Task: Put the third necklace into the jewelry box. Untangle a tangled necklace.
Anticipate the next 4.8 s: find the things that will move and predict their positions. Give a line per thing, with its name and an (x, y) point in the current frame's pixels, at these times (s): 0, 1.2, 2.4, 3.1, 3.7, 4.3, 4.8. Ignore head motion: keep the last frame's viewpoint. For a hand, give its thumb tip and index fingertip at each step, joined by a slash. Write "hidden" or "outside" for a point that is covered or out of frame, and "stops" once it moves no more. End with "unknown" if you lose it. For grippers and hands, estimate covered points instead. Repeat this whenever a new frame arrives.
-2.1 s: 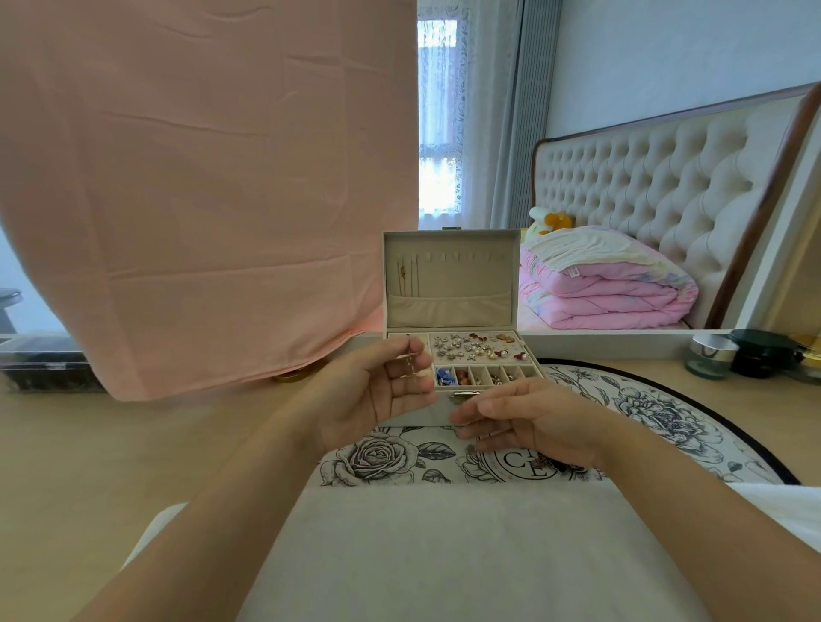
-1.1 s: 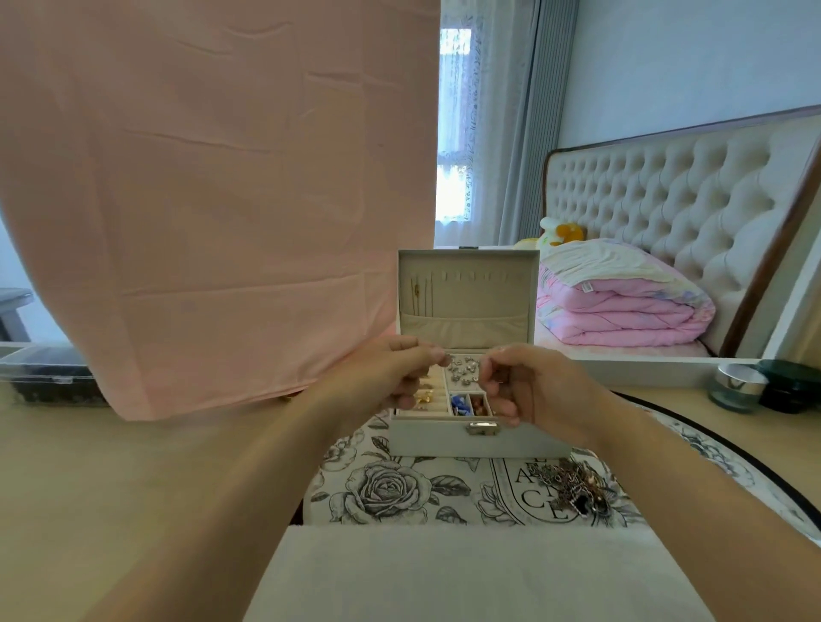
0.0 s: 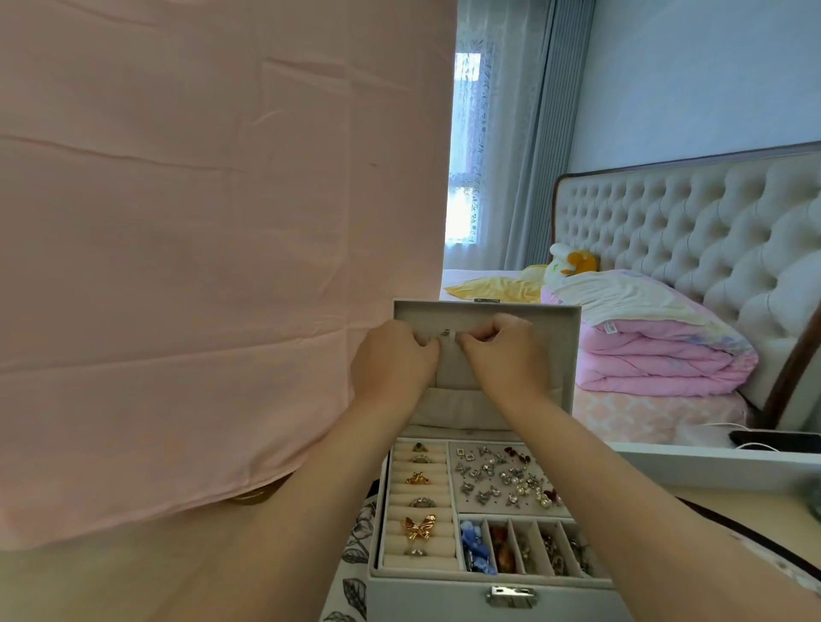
thin silver pendant necklace: (446, 337) (449, 361) stops
left hand: (430, 337)/(416, 368) (427, 404)/(439, 385) (500, 447)/(504, 416) outside outside outside outside
right hand: (460, 331)/(467, 341) (469, 368)/(470, 375) (523, 454)/(507, 441) outside outside outside (582, 610)/(556, 615)

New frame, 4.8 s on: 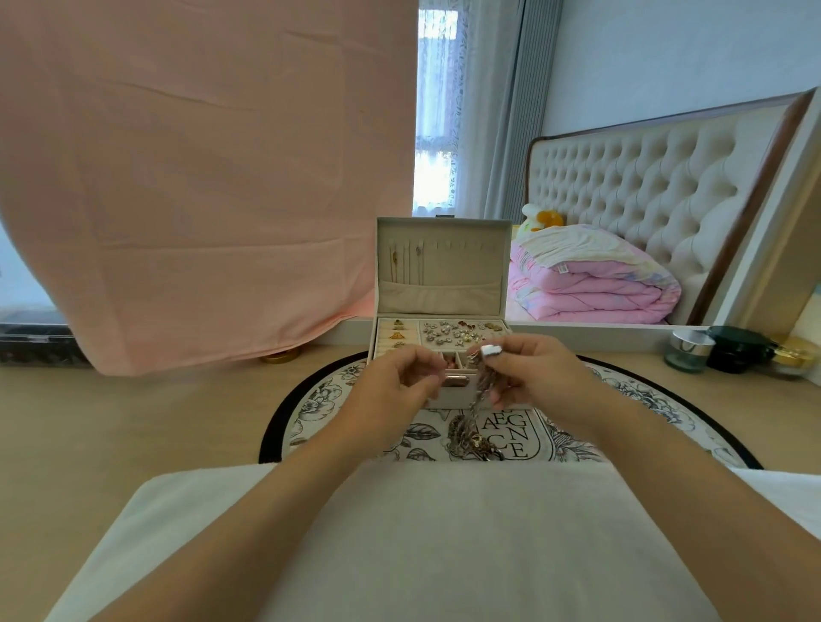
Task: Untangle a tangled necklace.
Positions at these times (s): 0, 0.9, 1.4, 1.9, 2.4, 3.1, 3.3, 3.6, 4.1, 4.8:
tangled silver chain necklace: (475, 417) (490, 424) (475, 419) (480, 431) (469, 448) (468, 433) (468, 426) (471, 421) (464, 439) (454, 435)
gold and dark jewelry bunch: (480, 448) (467, 448) (460, 448) hidden hidden hidden (381, 449) (377, 441) (352, 439) (352, 439)
left hand: (437, 380)/(446, 370) (423, 405)/(435, 402) (471, 406)/(478, 405) (444, 412)/(445, 424) (418, 430)/(429, 422) (428, 416)/(440, 418) (410, 378)/(430, 390) (400, 364)/(416, 361) (391, 375)/(398, 386) (427, 425)/(427, 427)
right hand: (484, 358)/(469, 358) (483, 398)/(468, 396) (483, 358)/(463, 367) (478, 399)/(477, 401) (516, 439)/(500, 433) (492, 406)/(493, 419) (501, 381)/(499, 397) (508, 375)/(504, 389) (513, 408)/(524, 415) (469, 440)/(461, 428)

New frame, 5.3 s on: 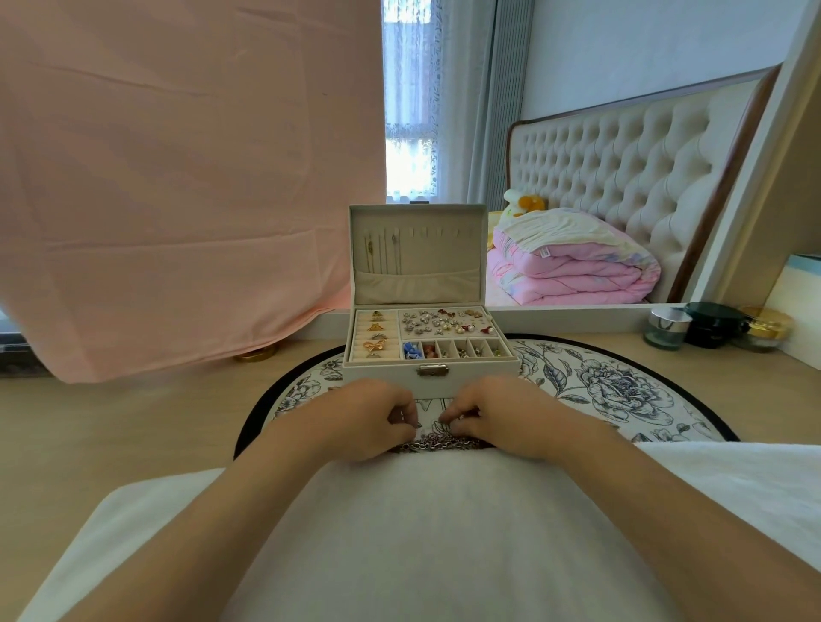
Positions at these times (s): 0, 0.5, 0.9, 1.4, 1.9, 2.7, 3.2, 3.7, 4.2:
tangled silver chain necklace: (437, 441) (451, 415) (427, 418) (452, 446) (429, 435) (434, 439) (422, 455) (427, 452) (436, 465)
left hand: (416, 427)/(417, 423) (439, 407)/(443, 405) (421, 389)/(434, 399) (445, 450)/(455, 445) (433, 434)/(446, 415) (428, 443)/(417, 441) (425, 426)/(425, 422) (421, 415)/(421, 425) (426, 427)/(417, 432)
right hand: (448, 424)/(437, 419) (452, 369)/(449, 387) (454, 367)/(450, 372) (462, 422)/(465, 435) (435, 432)/(439, 427) (438, 416)/(431, 436) (434, 421)/(432, 442) (441, 417)/(461, 453) (429, 402)/(445, 453)

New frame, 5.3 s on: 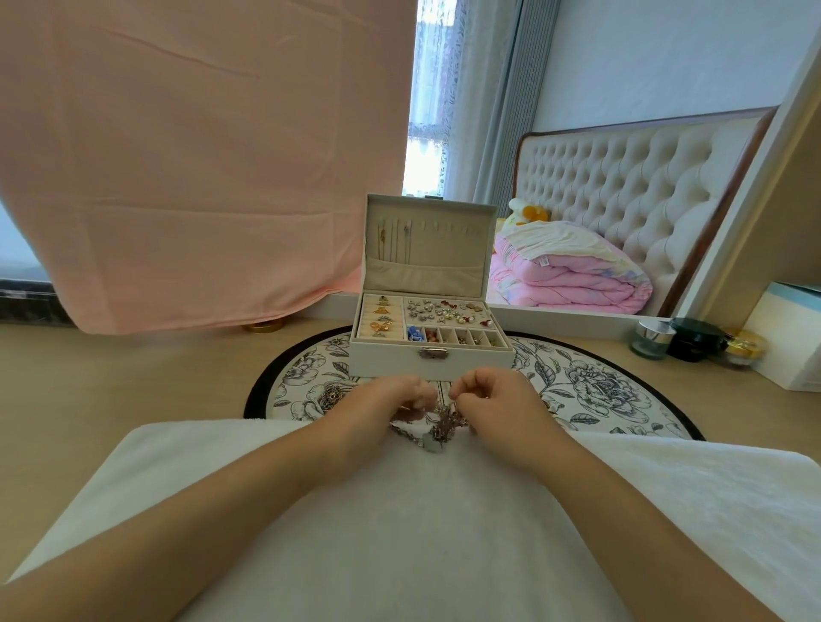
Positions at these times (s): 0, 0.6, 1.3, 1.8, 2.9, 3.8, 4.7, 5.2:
tangled silver chain necklace: (437, 427) (460, 409) (485, 401) (460, 419) (445, 418) (438, 438) (433, 424) (427, 457)
left hand: (414, 418)/(414, 438) (428, 329)/(454, 343) (410, 329)/(416, 334) (429, 376)/(422, 417) (415, 408)/(422, 423) (421, 414)/(428, 424) (369, 360)/(371, 378) (403, 415)/(414, 407)
right hand: (462, 401)/(447, 404) (492, 405)/(488, 404) (491, 369)/(510, 391) (480, 379)/(492, 400) (459, 398)/(459, 417) (441, 427)/(436, 428) (473, 412)/(488, 444) (461, 440)/(437, 429)

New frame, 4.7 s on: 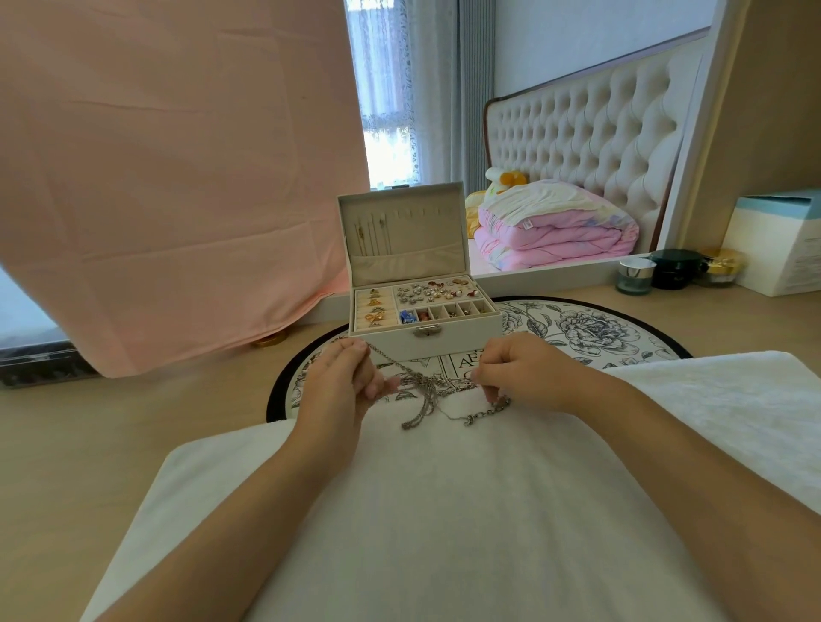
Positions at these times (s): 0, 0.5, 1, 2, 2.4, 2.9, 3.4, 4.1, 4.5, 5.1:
tangled silver chain necklace: (434, 391) (434, 421) (433, 423) (441, 400) (435, 411) (437, 399) (456, 404) (466, 404) (488, 402) (443, 387)
left hand: (365, 347)/(369, 362) (406, 390)/(413, 380) (437, 427)/(428, 420) (423, 370)/(435, 379) (433, 379)/(430, 397) (429, 359)/(440, 377) (382, 343)/(387, 365) (460, 388)/(470, 377) (470, 390)/(480, 371) (418, 360)/(431, 364)
right hand: (468, 374)/(486, 399) (462, 401)/(439, 395) (435, 426)/(435, 421) (422, 360)/(429, 393) (428, 353)/(429, 367) (438, 342)/(437, 341) (468, 336)/(465, 333) (485, 309)/(464, 333) (567, 367)/(522, 365) (478, 378)/(473, 385)

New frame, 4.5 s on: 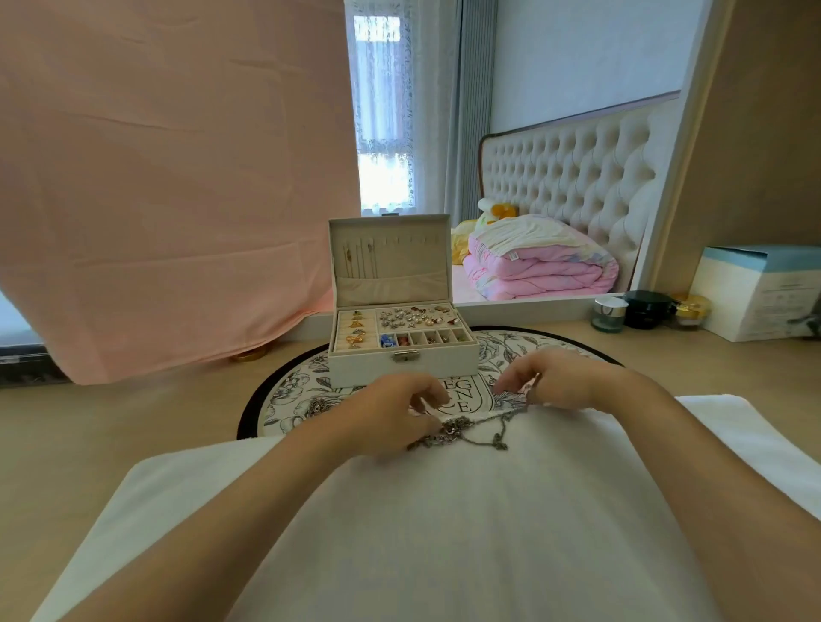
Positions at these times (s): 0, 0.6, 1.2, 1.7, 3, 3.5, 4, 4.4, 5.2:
tangled silver chain necklace: (458, 430) (416, 413) (420, 422) (423, 415) (417, 404) (416, 403) (407, 406) (408, 408) (424, 410)
left hand: (440, 417)/(452, 399) (393, 385)/(404, 389) (410, 420)/(413, 419) (432, 424)/(423, 405) (404, 381)/(409, 382) (397, 370)/(404, 376) (406, 372)/(413, 383) (407, 377)/(411, 387) (425, 382)/(428, 381)
right hand: (536, 399)/(494, 394) (450, 405)/(445, 412) (432, 407)/(435, 417) (437, 406)/(433, 402) (442, 381)/(439, 389) (437, 393)/(427, 398) (423, 402)/(411, 386) (426, 396)/(425, 399) (432, 380)/(429, 388)

